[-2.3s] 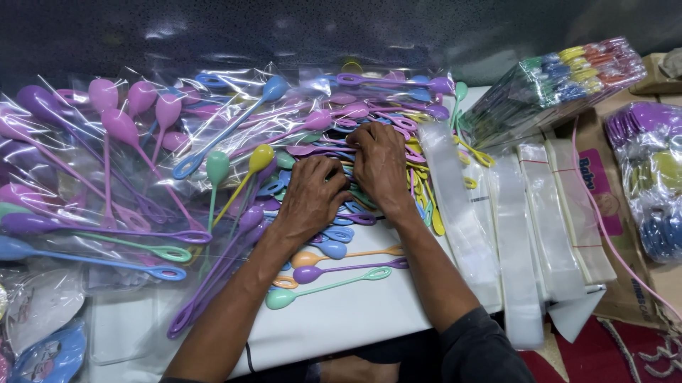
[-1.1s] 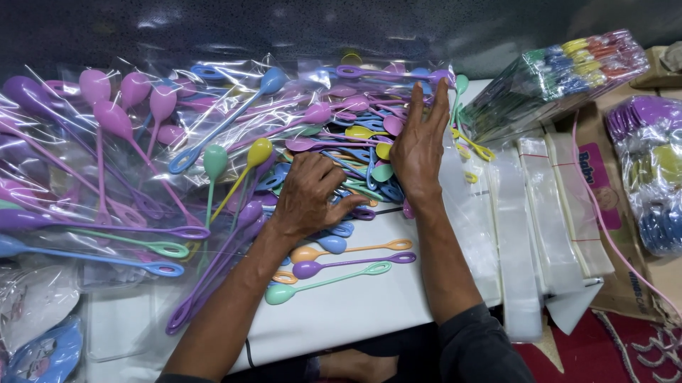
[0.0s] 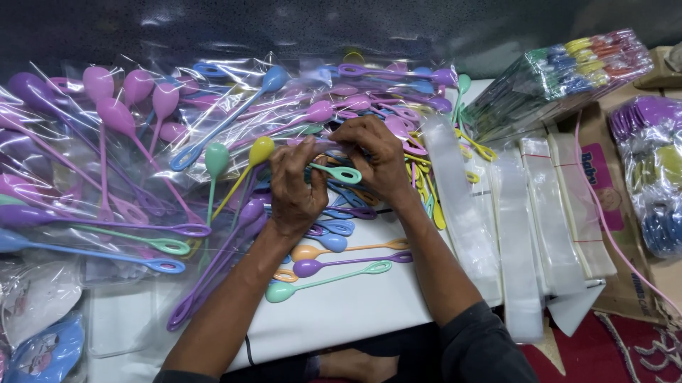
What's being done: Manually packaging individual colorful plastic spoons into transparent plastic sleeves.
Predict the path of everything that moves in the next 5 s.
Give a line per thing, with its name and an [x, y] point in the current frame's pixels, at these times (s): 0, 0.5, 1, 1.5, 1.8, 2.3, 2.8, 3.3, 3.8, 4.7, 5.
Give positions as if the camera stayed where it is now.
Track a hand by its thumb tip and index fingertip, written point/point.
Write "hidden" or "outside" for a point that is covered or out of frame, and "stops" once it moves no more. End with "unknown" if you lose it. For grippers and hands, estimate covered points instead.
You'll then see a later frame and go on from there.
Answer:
mint green plastic spoon: [312, 165] [316, 166] [316, 171] [324, 193] [318, 189] [303, 169] [311, 176] [322, 169] [295, 163] stops
transparent plastic sleeve: [357, 144] [356, 140] [342, 135] [345, 136] [342, 131] [345, 144] [346, 144] [382, 122] [388, 113] [338, 105] [336, 108]
left hand: [322, 158]/[312, 135] [318, 155]/[332, 141] [320, 157]/[330, 143] [346, 199]/[348, 161] [338, 196]/[334, 159] [315, 167]/[322, 149] [314, 160]/[305, 127] [347, 164]/[344, 152] [321, 143]/[313, 144] [313, 139]/[302, 144] [313, 140]/[302, 145]
right hand: [340, 140]/[333, 138] [375, 119]/[382, 118] [357, 124]/[347, 121] [355, 122]/[356, 104] [357, 121]/[352, 108] [352, 131]/[363, 88] [361, 139]/[331, 118] [389, 116]/[391, 85] [387, 121]/[418, 90] [327, 177]/[325, 159] [331, 185]/[321, 154]

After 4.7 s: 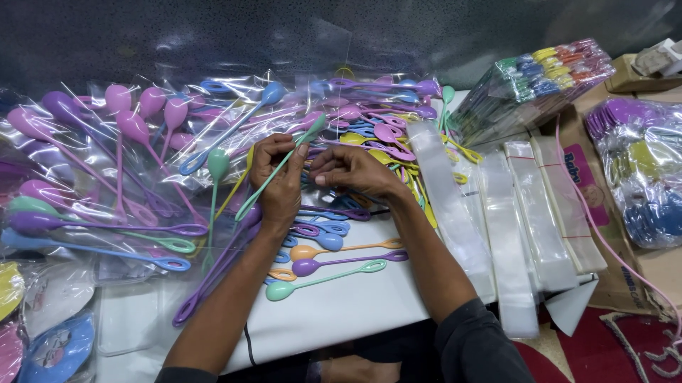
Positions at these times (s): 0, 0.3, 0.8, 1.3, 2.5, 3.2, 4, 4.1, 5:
transparent plastic sleeve: [325, 115] [324, 117] [320, 120] [348, 125] [370, 116] [377, 108] stops
left hand: [301, 142]/[292, 147] [301, 143]/[292, 148] [299, 143]/[289, 147] [302, 144]/[295, 146] [313, 149]/[310, 148] [310, 152]/[307, 149] stops
right hand: [317, 180]/[316, 164] [321, 187]/[312, 159] [321, 194]/[312, 169] [331, 155]/[327, 142] [351, 123]/[353, 121] [361, 119]/[359, 119] stops

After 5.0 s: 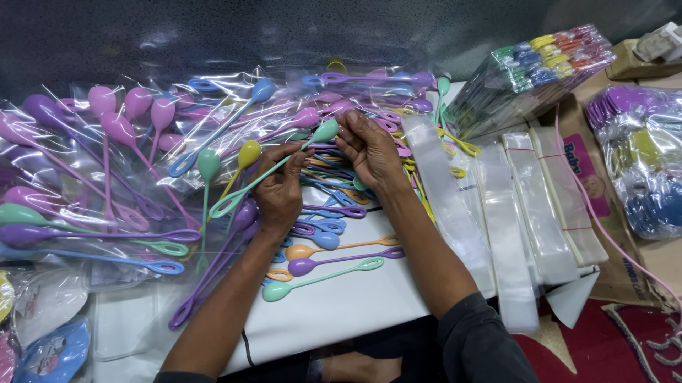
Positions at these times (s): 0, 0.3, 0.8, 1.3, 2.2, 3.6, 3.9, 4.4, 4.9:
mint green plastic spoon: [277, 166] [277, 167] [279, 166] [283, 166] [339, 124] [367, 111] stops
transparent plastic sleeve: [373, 104] [373, 104] [373, 103] [376, 103] [389, 108] [371, 109] [372, 109] [374, 107] [369, 110]
left hand: [300, 151]/[299, 145] [300, 151]/[301, 145] [301, 150]/[302, 145] [305, 152]/[305, 145] [278, 145]/[274, 133] [300, 150]/[298, 143] [302, 150]/[300, 145] [305, 152]/[302, 142] [303, 152]/[297, 140]
right hand: [355, 116]/[351, 114] [354, 117]/[350, 114] [354, 119]/[348, 116] [347, 123]/[345, 115] [353, 116]/[356, 106] [339, 124]/[316, 117] [339, 123]/[319, 113] [333, 127]/[320, 114] [343, 119]/[326, 109]

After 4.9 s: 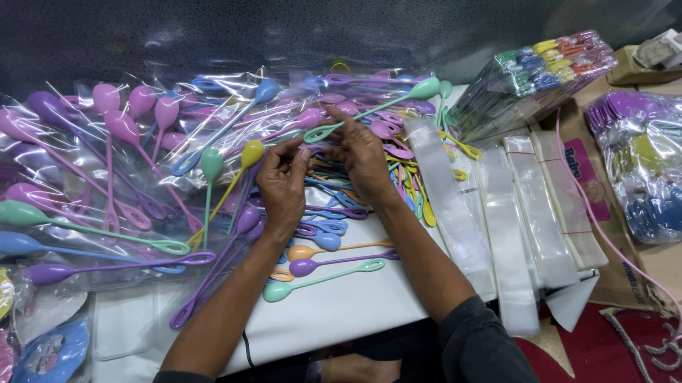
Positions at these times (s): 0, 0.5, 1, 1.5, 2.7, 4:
mint green plastic spoon: [372, 111] [367, 111] [368, 110] [370, 109] [357, 112] [337, 84]
transparent plastic sleeve: [373, 111] [367, 111] [368, 110] [368, 111] [350, 115] [332, 85]
left hand: [305, 151]/[301, 139] [303, 152]/[302, 139] [303, 152]/[304, 139] [308, 154]/[305, 140] [295, 152]/[273, 142] [332, 167]/[335, 156]
right hand: [347, 119]/[330, 109] [364, 113]/[351, 106] [365, 114]/[353, 105] [364, 113]/[351, 107] [370, 114]/[361, 109] [365, 118]/[364, 89]

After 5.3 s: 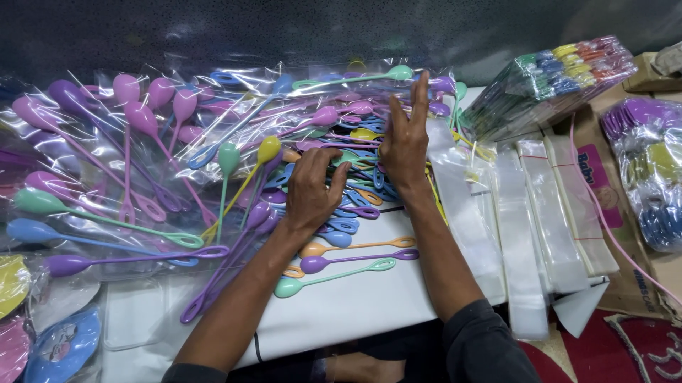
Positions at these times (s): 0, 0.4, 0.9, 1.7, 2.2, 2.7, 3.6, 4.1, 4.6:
transparent plastic sleeve: [445, 160] [394, 123] [393, 126] [365, 124] [351, 138] [338, 144] [346, 138] [374, 107] [382, 106]
left hand: [348, 163]/[341, 154] [340, 157]/[332, 152] [325, 149]/[324, 140] [334, 155]/[324, 131] [311, 144]/[317, 146] [313, 142]/[316, 142] [336, 159]/[332, 147] [326, 158]/[331, 153] [321, 166]/[325, 159]
right hand: [393, 113]/[388, 97] [338, 143]/[336, 120] [331, 152]/[335, 112] [349, 134]/[333, 124] [351, 126]/[368, 105] [332, 155]/[352, 162] [350, 128]/[361, 92] [411, 107]/[414, 86] [441, 101]/[432, 88]

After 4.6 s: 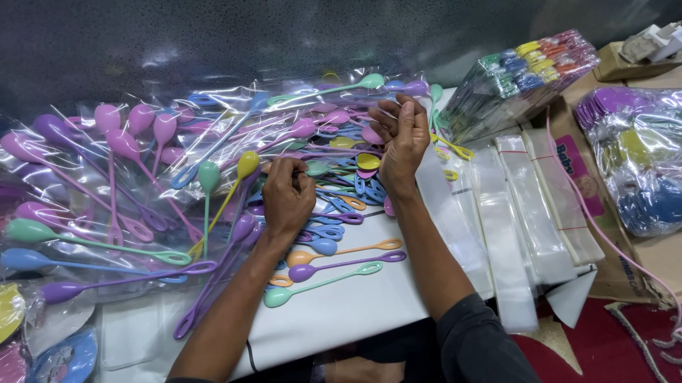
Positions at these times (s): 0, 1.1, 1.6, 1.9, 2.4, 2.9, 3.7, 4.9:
transparent plastic sleeve: [357, 115] [308, 140] [300, 144] [301, 141] [314, 135] [313, 124] [314, 125] [319, 132]
purple plastic spoon: [310, 215] [310, 215] [310, 215] [310, 215] [310, 215] hidden hidden [302, 200]
left hand: [304, 177]/[306, 170] [313, 163]/[297, 143] [300, 158]/[307, 155] [296, 153]/[301, 154] [315, 159]/[309, 157] [348, 201]/[342, 193] [353, 205]/[352, 204] [294, 164]/[285, 157]
right hand: [412, 106]/[403, 95] [325, 151]/[311, 127] [318, 147]/[345, 96] [316, 148]/[351, 112] [339, 128]/[333, 128] [343, 123]/[342, 115] [340, 129]/[340, 118] [331, 142]/[327, 132]

